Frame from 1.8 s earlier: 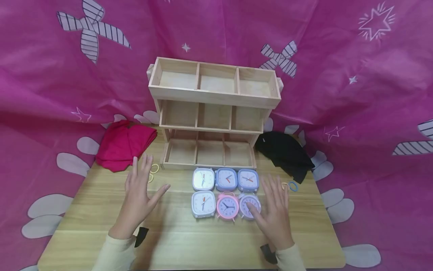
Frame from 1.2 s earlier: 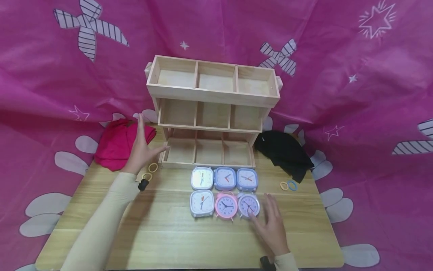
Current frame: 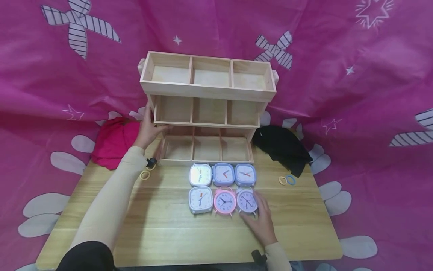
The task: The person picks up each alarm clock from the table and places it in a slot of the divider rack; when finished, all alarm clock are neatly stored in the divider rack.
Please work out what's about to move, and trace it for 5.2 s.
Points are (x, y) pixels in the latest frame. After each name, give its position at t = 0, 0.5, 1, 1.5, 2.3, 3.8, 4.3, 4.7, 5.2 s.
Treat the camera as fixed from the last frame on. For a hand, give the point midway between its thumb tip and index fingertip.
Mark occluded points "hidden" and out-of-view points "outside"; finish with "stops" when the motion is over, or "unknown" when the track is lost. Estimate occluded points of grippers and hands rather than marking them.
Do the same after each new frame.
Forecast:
round lavender alarm clock: (247, 202) (248, 202) (253, 211) (255, 181) (236, 148) (233, 152) stops
right hand: (243, 204) (243, 204) (250, 213) (254, 183) (233, 150) (227, 157) (228, 188) (223, 202) (217, 203)

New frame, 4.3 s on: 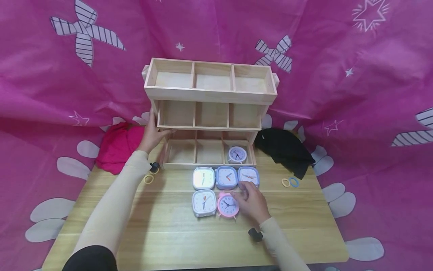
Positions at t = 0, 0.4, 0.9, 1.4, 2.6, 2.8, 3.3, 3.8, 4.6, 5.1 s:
round pink alarm clock: (228, 205) (228, 205) (228, 205) (232, 211) (216, 153) (211, 150) (207, 151) stops
right hand: (231, 190) (227, 204) (220, 206) (224, 212) (210, 156) (204, 154) (201, 155) (199, 157) (204, 169) (204, 192)

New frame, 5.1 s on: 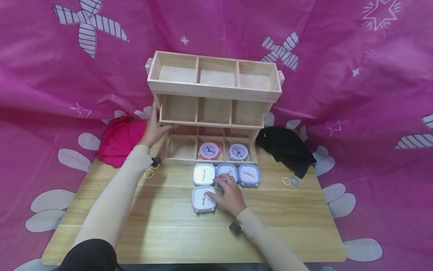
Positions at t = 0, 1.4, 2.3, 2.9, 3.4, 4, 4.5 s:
square white alarm clock: (204, 199) (197, 204) (177, 191) (176, 149) stops
right hand: (205, 189) (193, 205) (174, 196) (173, 157) (173, 152) (173, 153) (175, 155)

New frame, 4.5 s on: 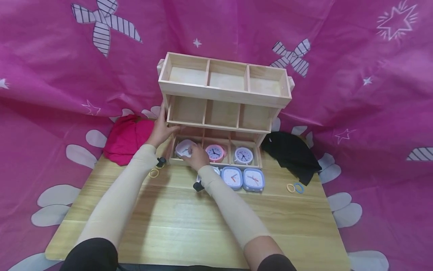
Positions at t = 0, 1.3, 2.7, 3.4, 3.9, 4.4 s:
square blue alarm clock: (254, 180) (254, 180) (255, 183) (257, 186) (266, 151) (258, 118)
right hand: (180, 156) (234, 169) (249, 183) (254, 186) (263, 157) (253, 121)

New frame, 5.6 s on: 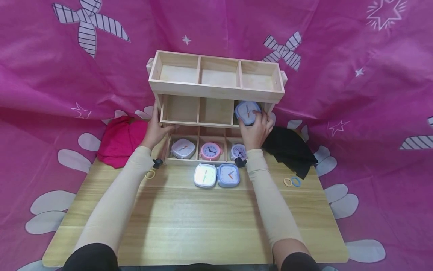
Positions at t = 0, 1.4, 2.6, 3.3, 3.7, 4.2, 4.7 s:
square blue alarm clock: (229, 175) (229, 175) (226, 182) (234, 162) (228, 124) (218, 109) (213, 109)
right hand: (242, 115) (236, 164) (221, 182) (229, 166) (223, 130) (211, 116) (206, 117)

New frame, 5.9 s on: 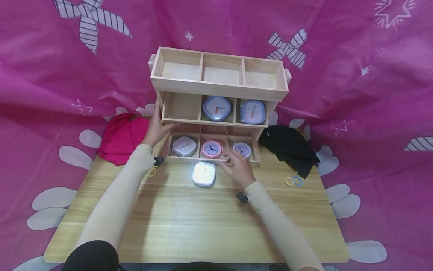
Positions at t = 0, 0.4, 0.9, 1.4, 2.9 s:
square white alarm clock: (204, 174) (204, 174) (204, 174) (202, 176) (180, 107)
right hand: (215, 159) (216, 180) (204, 176) (198, 177) (177, 108)

